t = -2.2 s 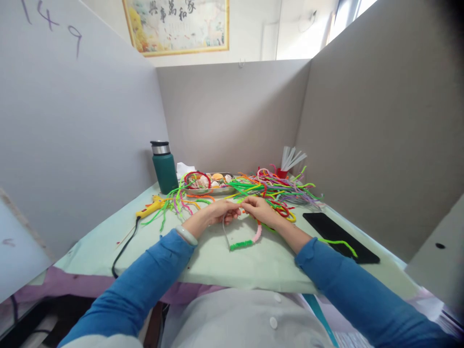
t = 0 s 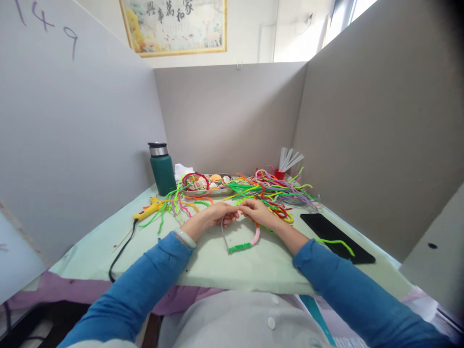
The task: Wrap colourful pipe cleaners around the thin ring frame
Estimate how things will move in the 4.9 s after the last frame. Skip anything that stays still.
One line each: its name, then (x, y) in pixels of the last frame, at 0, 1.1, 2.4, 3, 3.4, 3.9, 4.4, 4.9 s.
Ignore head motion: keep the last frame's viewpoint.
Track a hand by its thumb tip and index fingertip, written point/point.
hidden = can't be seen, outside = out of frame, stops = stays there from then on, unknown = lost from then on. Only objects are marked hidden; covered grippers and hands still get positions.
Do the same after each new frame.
orange pipe cleaner: (239, 209) (236, 206) (215, 208) (222, 202) (237, 202) (237, 200) (236, 199) (241, 202)
left hand: (242, 207)/(239, 216) (239, 206)/(236, 205) (217, 194)/(213, 199) (221, 203)/(222, 204) (236, 205)/(238, 206) (236, 203)/(236, 206) (233, 202)/(232, 206) (238, 205)/(235, 212)
right hand: (241, 207)/(242, 212) (242, 205)/(241, 208) (242, 206)/(243, 209) (242, 208)/(241, 210) (239, 206)/(238, 204) (244, 201)/(244, 205) (249, 197)/(249, 200) (245, 197)/(248, 205)

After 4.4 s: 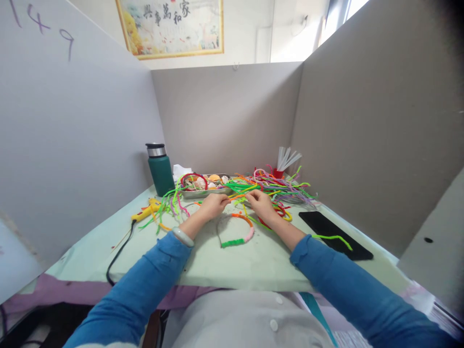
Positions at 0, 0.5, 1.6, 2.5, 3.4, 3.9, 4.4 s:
orange pipe cleaner: (233, 198) (238, 200) (235, 195) (231, 192) (227, 193) (218, 187) (220, 189)
left hand: (230, 201)/(230, 205) (236, 204)/(233, 211) (234, 200)/(232, 204) (231, 198)/(228, 201) (227, 197)/(224, 199) (221, 192)/(219, 193) (222, 193)/(220, 194)
right hand: (247, 195)/(247, 199) (242, 195)/(246, 204) (245, 192)/(246, 199) (268, 205)/(268, 204) (272, 215)/(267, 208) (267, 210)/(265, 201) unknown

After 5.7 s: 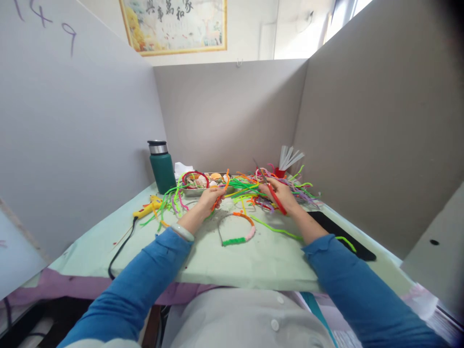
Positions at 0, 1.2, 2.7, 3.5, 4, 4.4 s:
red-handled scissors: (273, 192) (252, 202) (251, 202) stops
right hand: (262, 186)/(261, 182) (250, 206)/(251, 198) (248, 208)/(249, 201) (246, 209)/(250, 203) (245, 209)/(247, 200) (245, 210)/(246, 198)

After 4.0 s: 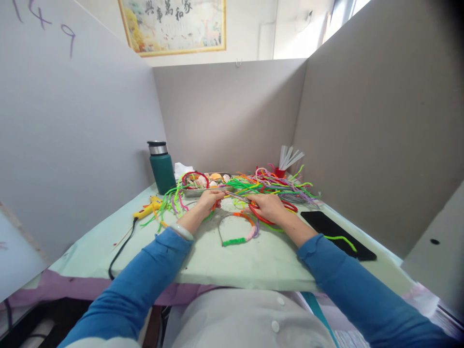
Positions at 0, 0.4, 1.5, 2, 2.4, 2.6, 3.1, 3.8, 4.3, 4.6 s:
orange pipe cleaner: (228, 194) (228, 195) (228, 194) (231, 195) (234, 198) (237, 199) (238, 198) (238, 198) (234, 194) (230, 195)
red-handled scissors: (249, 202) (248, 201) (247, 203) (247, 202) (248, 202) (246, 203) (252, 199) (257, 197) (254, 198) (251, 201)
right hand: (245, 209)/(247, 200) (245, 210)/(247, 198) (244, 210)/(249, 206) (244, 208)/(250, 204) (243, 207)/(245, 203) (244, 205)/(244, 206) (251, 200)/(251, 202) (255, 198)/(254, 197) (251, 200)/(251, 193) (249, 206)/(249, 200)

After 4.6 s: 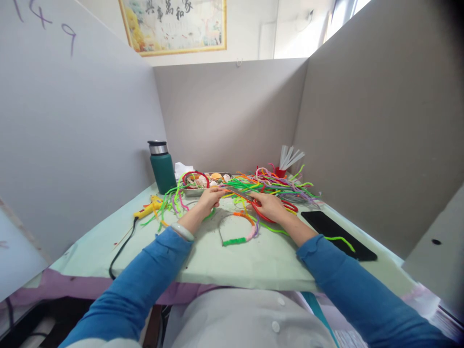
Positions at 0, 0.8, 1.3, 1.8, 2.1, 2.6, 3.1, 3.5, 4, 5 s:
orange pipe cleaner: (231, 195) (230, 196) (233, 196) (237, 199) (239, 200) (234, 194) (233, 196) stops
left hand: (229, 193)/(226, 193) (228, 192)/(226, 193) (236, 197)/(234, 198) (236, 199)/(234, 202) (237, 200)/(236, 201) (231, 193)/(230, 194) stops

